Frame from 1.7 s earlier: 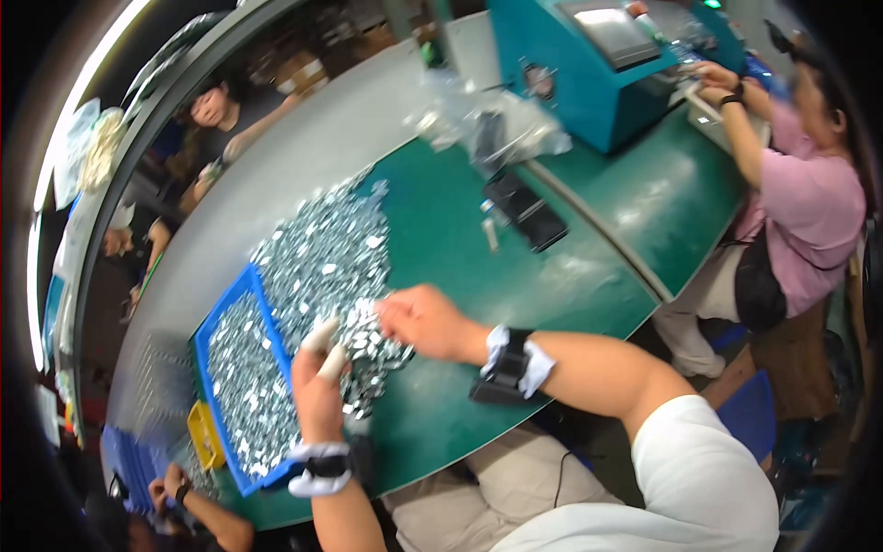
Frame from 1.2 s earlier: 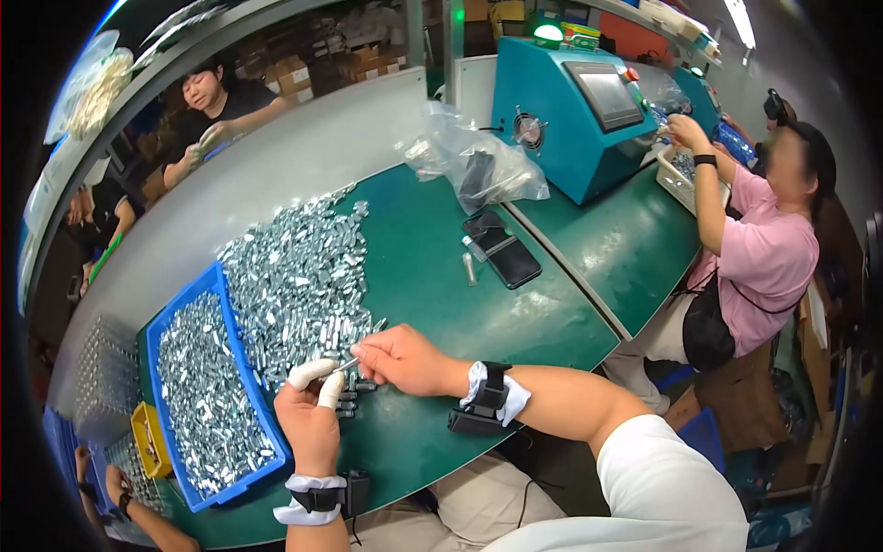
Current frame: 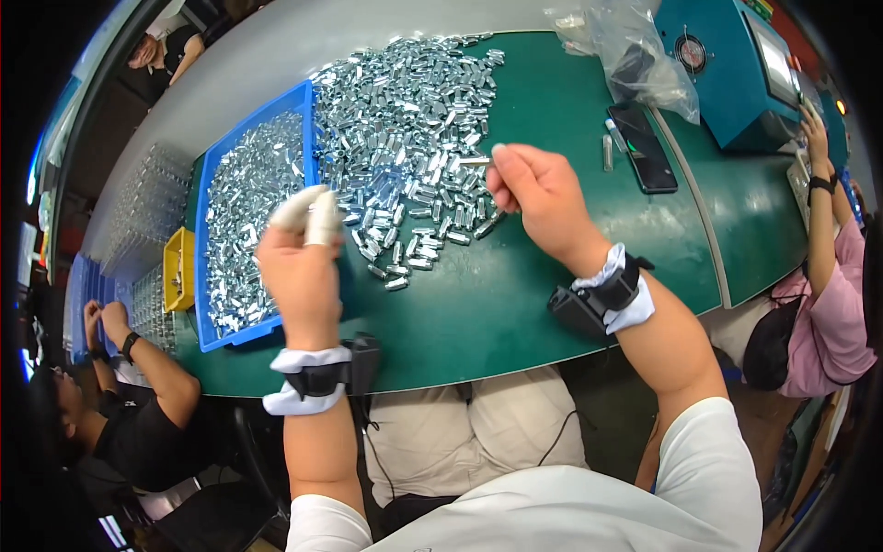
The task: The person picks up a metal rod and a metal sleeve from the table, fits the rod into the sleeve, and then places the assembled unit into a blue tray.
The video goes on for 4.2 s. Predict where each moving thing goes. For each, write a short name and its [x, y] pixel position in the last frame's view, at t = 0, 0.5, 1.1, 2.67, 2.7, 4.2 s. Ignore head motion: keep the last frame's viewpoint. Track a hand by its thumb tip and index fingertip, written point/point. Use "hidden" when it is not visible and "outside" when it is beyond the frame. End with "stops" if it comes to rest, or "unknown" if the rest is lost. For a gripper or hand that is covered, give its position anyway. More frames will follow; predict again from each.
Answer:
thin metal rod: [476, 161] [481, 137] [458, 181] [479, 129] [478, 130] [442, 192]
left hand: [339, 207]/[334, 190] [461, 203]/[455, 185] [421, 197]/[426, 178] [287, 213]/[275, 196] [295, 212]/[282, 195] [405, 201]/[405, 185]
right hand: [496, 155]/[491, 192] [501, 129]/[490, 167] [474, 174]/[478, 207] [494, 128]/[486, 164] [496, 127]/[487, 163] [464, 187]/[471, 216]

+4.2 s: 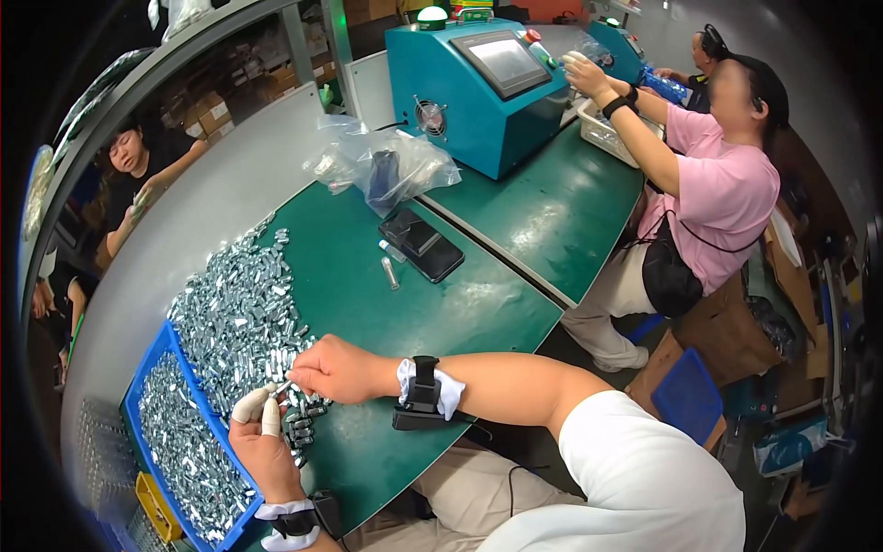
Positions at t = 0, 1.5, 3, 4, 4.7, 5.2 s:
thin metal rod: [283, 386] [299, 387] [277, 394] [287, 392] [281, 351] [292, 370]
left hand: [268, 401]/[261, 390] [288, 399]/[289, 385] [267, 409]/[258, 398] [288, 402]/[280, 401] [293, 423]/[284, 410] [286, 391]/[281, 382]
right hand: [293, 375]/[313, 390] [298, 378]/[321, 395] [283, 377]/[297, 392] [286, 381]/[302, 401] [285, 335]/[297, 364] [288, 355]/[305, 375]

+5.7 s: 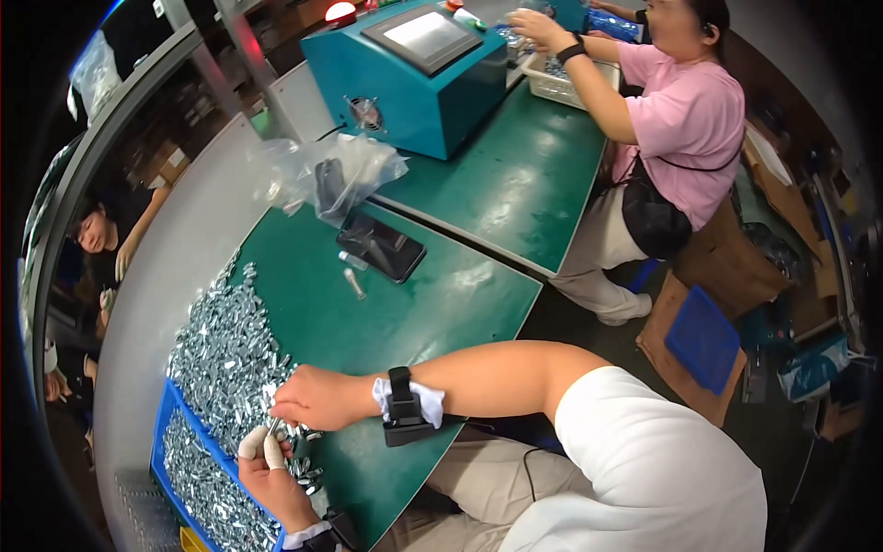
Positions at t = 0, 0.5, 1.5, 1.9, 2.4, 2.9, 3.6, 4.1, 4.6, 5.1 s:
thin metal rod: [276, 424] [274, 419] [266, 393] [271, 395] [291, 418] [294, 420] [279, 411] [280, 419] stops
small metal sleeve: hidden hidden hidden [271, 423] [282, 432] [291, 426] hidden hidden hidden hidden
left hand: [268, 437]/[267, 429] [263, 434]/[264, 426] [317, 441]/[306, 431] [284, 431]/[278, 425] [283, 432]/[276, 424] [292, 430]/[289, 419] [298, 465]/[286, 453] [264, 431]/[258, 418] [271, 432]/[262, 420] [277, 429]/[282, 431]
right hand: [277, 414]/[295, 421] [272, 408]/[294, 420] [268, 382]/[292, 402] [274, 383]/[298, 400] [291, 409]/[313, 416] [290, 414]/[308, 422] [278, 397]/[304, 410] [282, 403]/[305, 413] stops

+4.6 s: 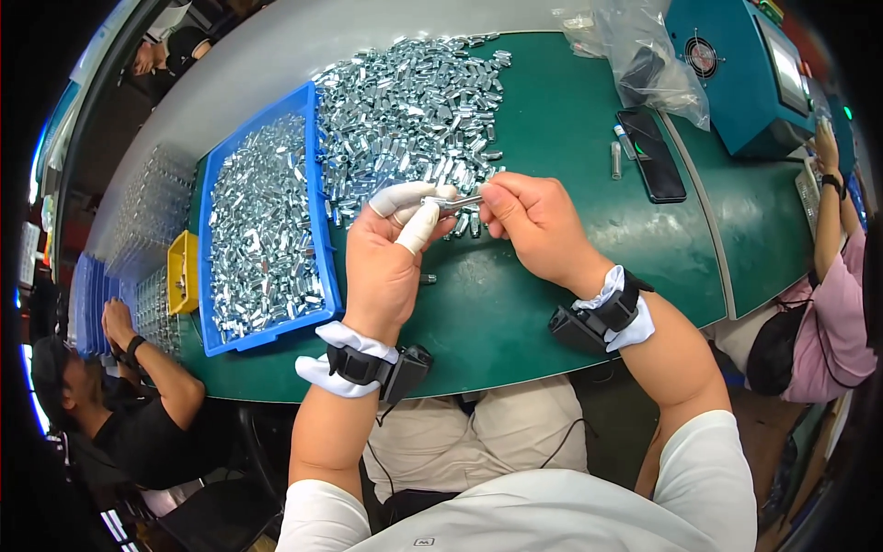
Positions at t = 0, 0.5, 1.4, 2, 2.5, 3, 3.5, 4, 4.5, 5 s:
small metal sleeve: hidden hidden hidden [430, 213] [444, 213] [449, 212] [449, 220] [446, 224] hidden hidden
left hand: [431, 206]/[431, 186] [435, 208]/[437, 214] [420, 276]/[431, 251] [434, 216]/[434, 198] [438, 217]/[441, 205] [444, 216]/[447, 209] [460, 228]/[455, 207] [454, 233]/[447, 215] [407, 293]/[410, 265] [434, 246]/[440, 229]
right hand: [485, 189]/[487, 219] [484, 191]/[485, 215] [478, 180]/[479, 210] [475, 199]/[482, 222] [480, 198]/[480, 216] [482, 201]/[486, 223] [482, 195]/[483, 234] [477, 199]/[489, 241] [484, 179]/[500, 223] [482, 177]/[496, 220]

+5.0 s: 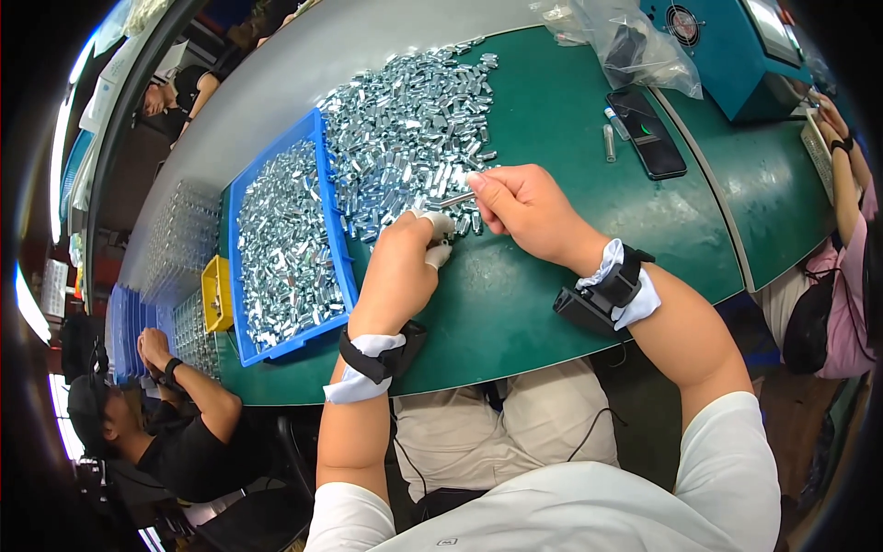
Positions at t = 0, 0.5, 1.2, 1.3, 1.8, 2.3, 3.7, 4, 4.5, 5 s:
thin metal rod: [459, 199] [460, 203] [466, 208] [464, 217] [463, 197] [462, 193] [464, 199] [466, 197] [458, 197] [451, 198]
small metal sleeve: hidden [433, 211] [447, 215] [451, 221] hidden hidden hidden hidden hidden hidden
left hand: [442, 247]/[446, 230] [426, 215]/[422, 205] [446, 226]/[440, 212] [450, 228]/[447, 218] [371, 239]/[360, 225] [429, 213]/[430, 198] [315, 259]/[310, 222] [292, 239]/[289, 208] [277, 239]/[267, 224] [391, 282]/[392, 268]
right hand: [472, 177]/[491, 216] [473, 188]/[493, 223] [474, 195]/[495, 225] [469, 204]/[490, 233] [479, 176]/[491, 215] stops

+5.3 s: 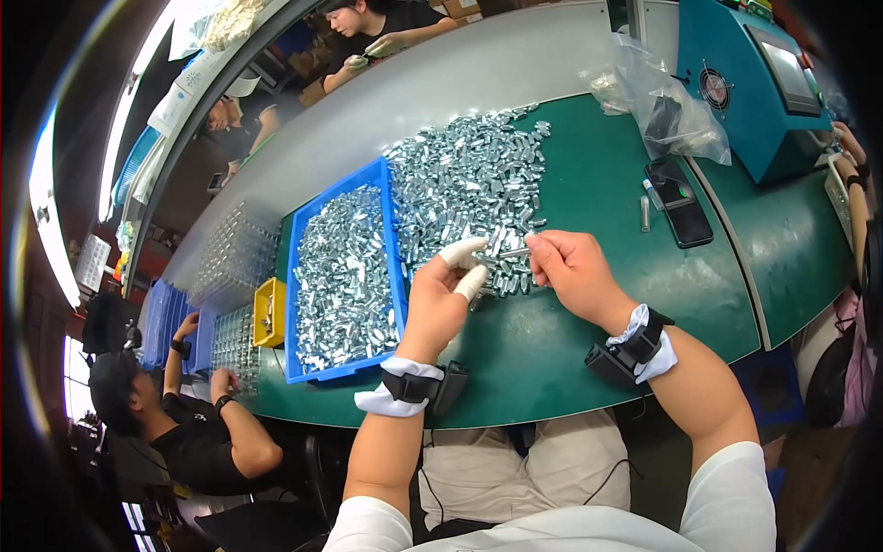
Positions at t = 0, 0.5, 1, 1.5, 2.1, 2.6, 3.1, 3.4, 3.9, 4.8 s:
thin metal rod: [515, 253] [509, 260] [511, 268] [516, 254] [510, 264] [510, 270] [511, 285] [503, 282] [502, 265] [509, 263]
small metal sleeve: [481, 258] [485, 266] [495, 273] hidden hidden hidden hidden hidden hidden hidden
left hand: [484, 278]/[487, 263] [484, 270]/[481, 256] [495, 276]/[492, 270] [429, 268]/[425, 264] [482, 299]/[484, 283] [487, 282]/[492, 267] [501, 296]/[505, 281] [481, 293]/[481, 276] [457, 307]/[454, 286] [482, 270]/[486, 262]
right hand: [528, 239]/[539, 273] [523, 247]/[535, 276] [521, 256]/[532, 282] [528, 246]/[537, 276] [526, 251]/[536, 281] [523, 257]/[537, 284] [516, 273]/[531, 295] [515, 269]/[529, 294] [517, 255]/[530, 284] [522, 251]/[531, 280]

